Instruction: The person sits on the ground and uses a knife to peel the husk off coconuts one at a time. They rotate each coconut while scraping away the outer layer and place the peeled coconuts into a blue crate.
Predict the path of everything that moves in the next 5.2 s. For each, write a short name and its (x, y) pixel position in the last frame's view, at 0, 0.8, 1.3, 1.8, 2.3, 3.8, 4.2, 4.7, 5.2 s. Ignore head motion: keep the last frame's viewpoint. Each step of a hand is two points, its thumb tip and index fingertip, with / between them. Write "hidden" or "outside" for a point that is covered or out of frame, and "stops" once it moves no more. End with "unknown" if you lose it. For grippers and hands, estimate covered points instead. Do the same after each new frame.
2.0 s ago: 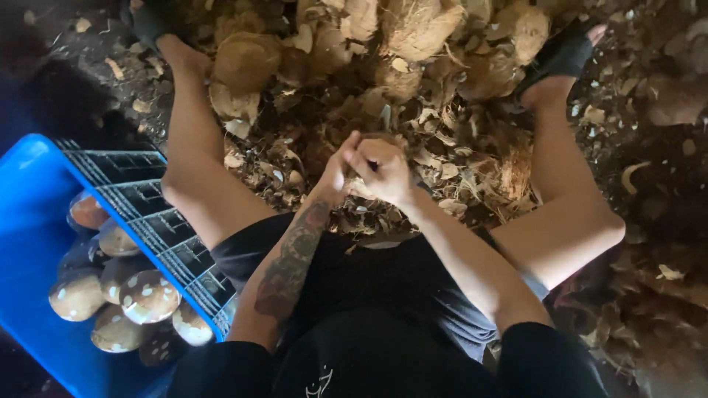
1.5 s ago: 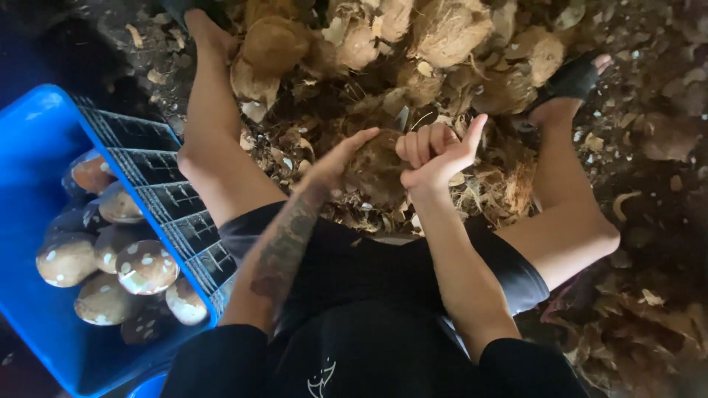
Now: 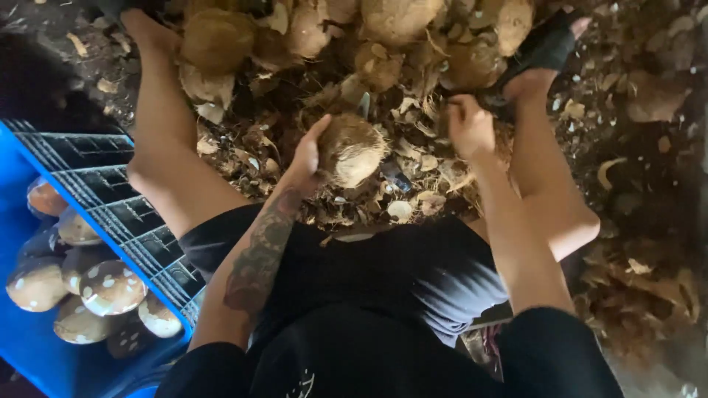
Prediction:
brown fibrous coconut: (351, 150) (332, 178) (369, 171) (329, 148) (345, 170) (303, 145) (301, 145) (300, 149) (295, 143)
curved knife with dark handle: (368, 119) (368, 119) (368, 119) (368, 119) (368, 119) (349, 117) (458, 293) (404, 233) (364, 136)
left hand: (331, 116)/(344, 129) (305, 149)/(342, 123) (344, 160)/(382, 137) (303, 123)/(331, 127) (332, 133)/(336, 145) (280, 125)/(283, 124) (283, 123)/(286, 126) (281, 129)/(285, 130) (266, 131)/(284, 127)
right hand: (451, 115)/(452, 104) (423, 95)/(375, 117) (558, 70)/(516, 83) (505, 121)/(511, 116) (338, 138)/(333, 137) (362, 169)/(366, 162) (354, 225)/(356, 218) (335, 219)/(344, 226) (357, 184)/(359, 178)

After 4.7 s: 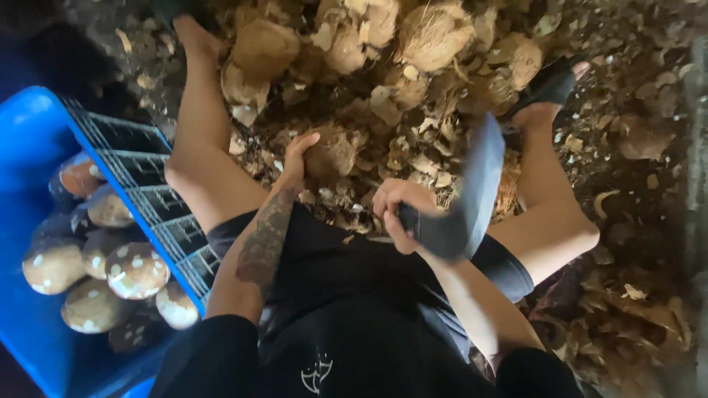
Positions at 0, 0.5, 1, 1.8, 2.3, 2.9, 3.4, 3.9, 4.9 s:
brown fibrous coconut: (331, 154) (328, 148) (325, 154) (374, 180) (384, 173) (376, 167) (381, 165) (355, 175) (329, 146)
curved knife with dark handle: (465, 210) (404, 140) (407, 138) (426, 129) (426, 129) (426, 129) (426, 129) (426, 129) (399, 126)
left hand: (318, 133)/(316, 136) (304, 133)/(317, 133) (298, 149)/(311, 142) (378, 200)/(377, 154) (384, 184)/(381, 143) (359, 159)/(367, 138) (369, 151)/(375, 134) (335, 167)/(357, 150) (299, 129)/(327, 130)
right hand: (381, 207)/(388, 216) (383, 190)/(385, 184) (375, 154)/(389, 145) (424, 149)/(416, 149) (449, 139)/(442, 137) (416, 125)/(402, 129) (442, 123)/(431, 127) (519, 115)/(541, 117) (400, 174)/(405, 175)

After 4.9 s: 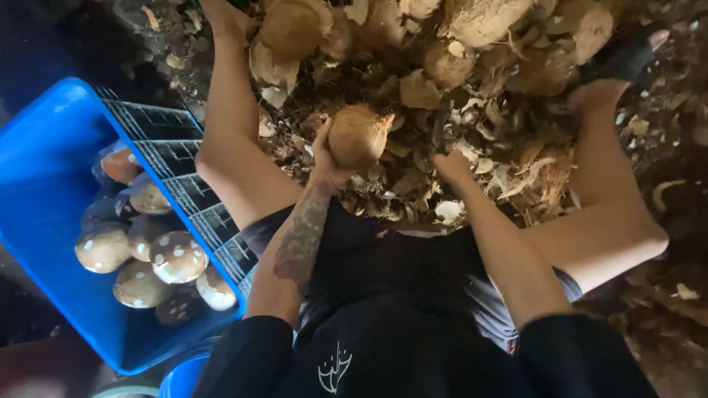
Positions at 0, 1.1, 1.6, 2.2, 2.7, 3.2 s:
brown fibrous coconut: (357, 137) (352, 138) (351, 142) (350, 140) (352, 124) (339, 135)
curved knife with dark handle: (439, 133) (382, 330) hidden hidden (403, 371) (394, 256)
left hand: (326, 120)/(355, 119) (331, 108)/(344, 119) (328, 109)/(343, 117) (325, 109)/(344, 114) (319, 106)/(349, 103) (310, 117)/(344, 109)
right hand: (430, 165)/(435, 166) (395, 233)/(397, 229) (403, 238)/(405, 236) (399, 249)/(399, 243) (374, 234)/(376, 234) (397, 217)/(403, 220)

